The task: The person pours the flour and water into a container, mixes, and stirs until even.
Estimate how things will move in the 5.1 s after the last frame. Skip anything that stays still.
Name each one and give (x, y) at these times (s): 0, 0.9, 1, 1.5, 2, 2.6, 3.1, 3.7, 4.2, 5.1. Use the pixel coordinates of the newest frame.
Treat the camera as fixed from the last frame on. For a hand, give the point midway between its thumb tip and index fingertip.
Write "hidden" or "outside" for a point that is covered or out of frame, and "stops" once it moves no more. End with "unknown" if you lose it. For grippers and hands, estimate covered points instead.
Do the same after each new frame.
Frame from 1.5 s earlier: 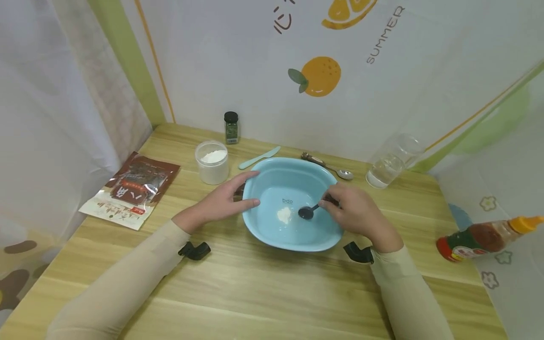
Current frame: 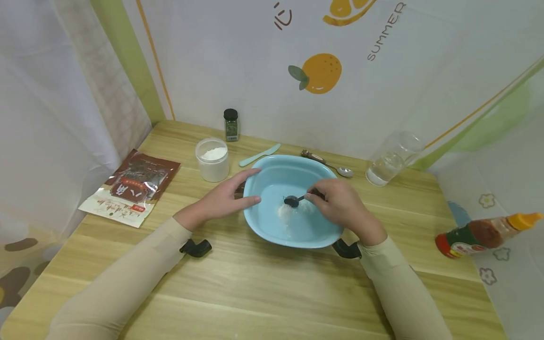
right hand: (308, 199) (307, 196) (309, 194) (307, 205) (300, 190) (298, 192) (299, 196) (299, 192) stops

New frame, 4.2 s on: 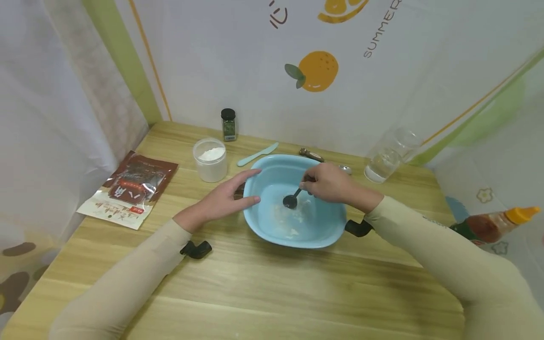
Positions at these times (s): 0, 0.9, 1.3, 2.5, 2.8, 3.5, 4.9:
small dark spoon: (296, 195) (297, 196) (300, 192) (295, 187) (293, 203) (297, 214) (288, 191)

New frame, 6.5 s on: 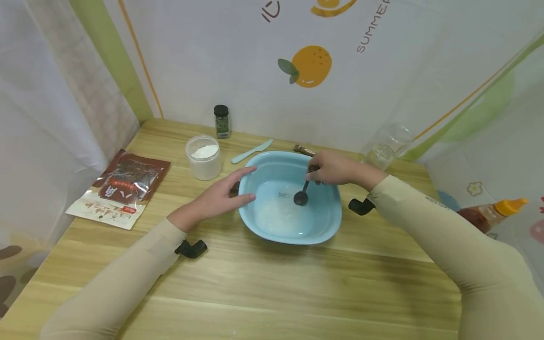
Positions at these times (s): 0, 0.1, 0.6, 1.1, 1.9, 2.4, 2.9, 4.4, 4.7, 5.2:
small dark spoon: (304, 189) (305, 200) (293, 205) (295, 194) (298, 198) (297, 208) (282, 213) (283, 184) (283, 191) (291, 183)
right hand: (307, 183) (306, 186) (298, 190) (300, 184) (301, 190) (298, 195) (284, 198) (288, 176) (290, 180) (297, 175)

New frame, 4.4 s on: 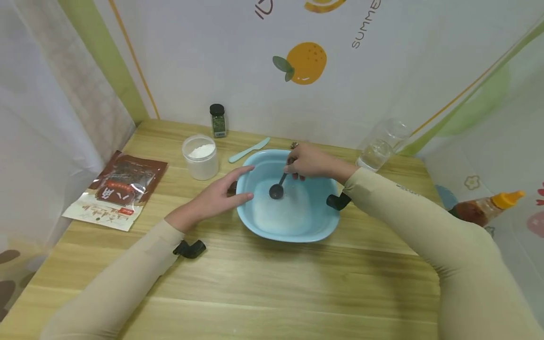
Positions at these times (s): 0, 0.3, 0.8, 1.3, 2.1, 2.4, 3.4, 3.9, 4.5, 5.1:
small dark spoon: (280, 182) (280, 189) (288, 182) (296, 185) (290, 191) (280, 203) (287, 197) (278, 212) (271, 196) (284, 200)
right hand: (285, 175) (287, 178) (294, 174) (299, 176) (295, 183) (288, 187) (292, 182) (281, 196) (278, 185) (288, 187)

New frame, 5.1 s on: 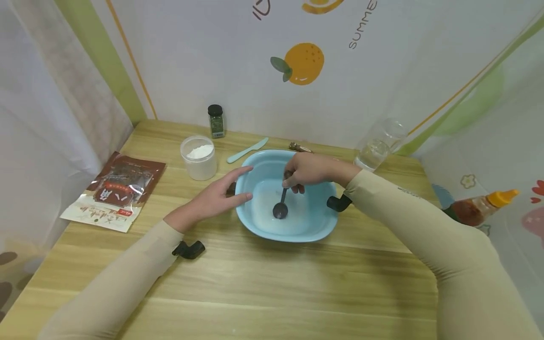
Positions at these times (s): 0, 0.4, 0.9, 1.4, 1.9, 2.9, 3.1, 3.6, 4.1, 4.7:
small dark spoon: (282, 200) (271, 194) (272, 195) (279, 206) (283, 202) (280, 209) (268, 193) (277, 186) (287, 179) (295, 186)
right hand: (286, 187) (278, 183) (279, 183) (283, 189) (285, 187) (283, 194) (276, 181) (283, 177) (292, 170) (296, 177)

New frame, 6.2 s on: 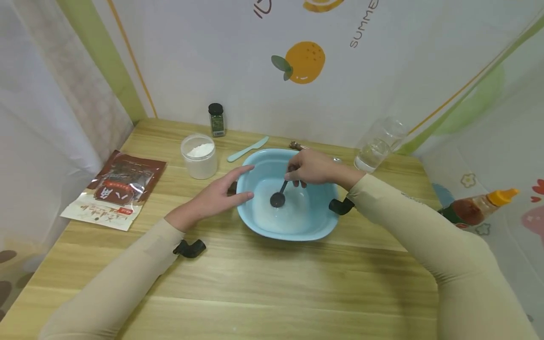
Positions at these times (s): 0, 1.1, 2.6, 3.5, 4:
small dark spoon: (281, 191) (285, 172) (308, 190) (303, 195) (290, 205)
right hand: (287, 183) (290, 164) (308, 180) (303, 184) (293, 189)

